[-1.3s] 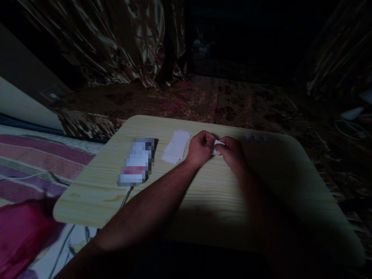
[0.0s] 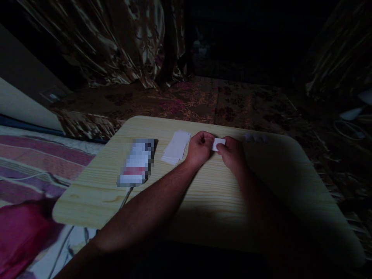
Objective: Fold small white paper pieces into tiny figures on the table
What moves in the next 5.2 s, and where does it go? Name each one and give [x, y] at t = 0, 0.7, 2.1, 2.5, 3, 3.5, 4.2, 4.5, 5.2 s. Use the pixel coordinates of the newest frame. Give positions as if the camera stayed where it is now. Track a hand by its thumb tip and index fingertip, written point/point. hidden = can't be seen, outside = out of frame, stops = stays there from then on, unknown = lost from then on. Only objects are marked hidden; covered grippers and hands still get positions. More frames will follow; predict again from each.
small folded white paper: [219, 144] [219, 145] [217, 141] [220, 142] [220, 143] [219, 144] [216, 136] stops
left hand: [214, 137]/[213, 140] [215, 138]/[214, 141] [213, 136]/[211, 138] [217, 138]/[214, 140] [222, 140]/[214, 144] [221, 141]/[214, 145] [216, 135]/[211, 139] [216, 135]/[211, 139] [221, 143]/[216, 142]
right hand: [218, 145]/[217, 146] [219, 145]/[218, 145] [218, 143]/[218, 142] [220, 141]/[219, 139] [223, 140]/[222, 136] [220, 142]/[225, 138] stops

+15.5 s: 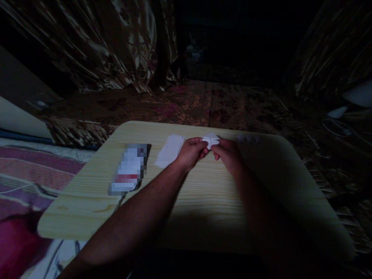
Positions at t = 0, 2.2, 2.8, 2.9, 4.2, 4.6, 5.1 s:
left hand: [210, 143]/[206, 148] [214, 146]/[207, 148] stops

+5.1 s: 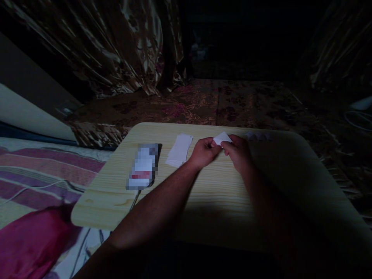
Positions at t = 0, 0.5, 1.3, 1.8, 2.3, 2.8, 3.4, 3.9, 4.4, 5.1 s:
small folded white paper: [222, 139] [217, 141] [215, 146] [214, 148] [216, 149] [220, 149] [222, 149] [222, 149] [221, 151] [221, 148]
left hand: [223, 146]/[216, 150] [214, 134]/[213, 140] [216, 138]/[212, 143] [217, 139]/[212, 145] [219, 141]/[214, 146] [221, 148]/[219, 145] [223, 149]/[219, 146] [223, 149]/[219, 146] [220, 144]/[218, 148] [217, 139]/[216, 144]

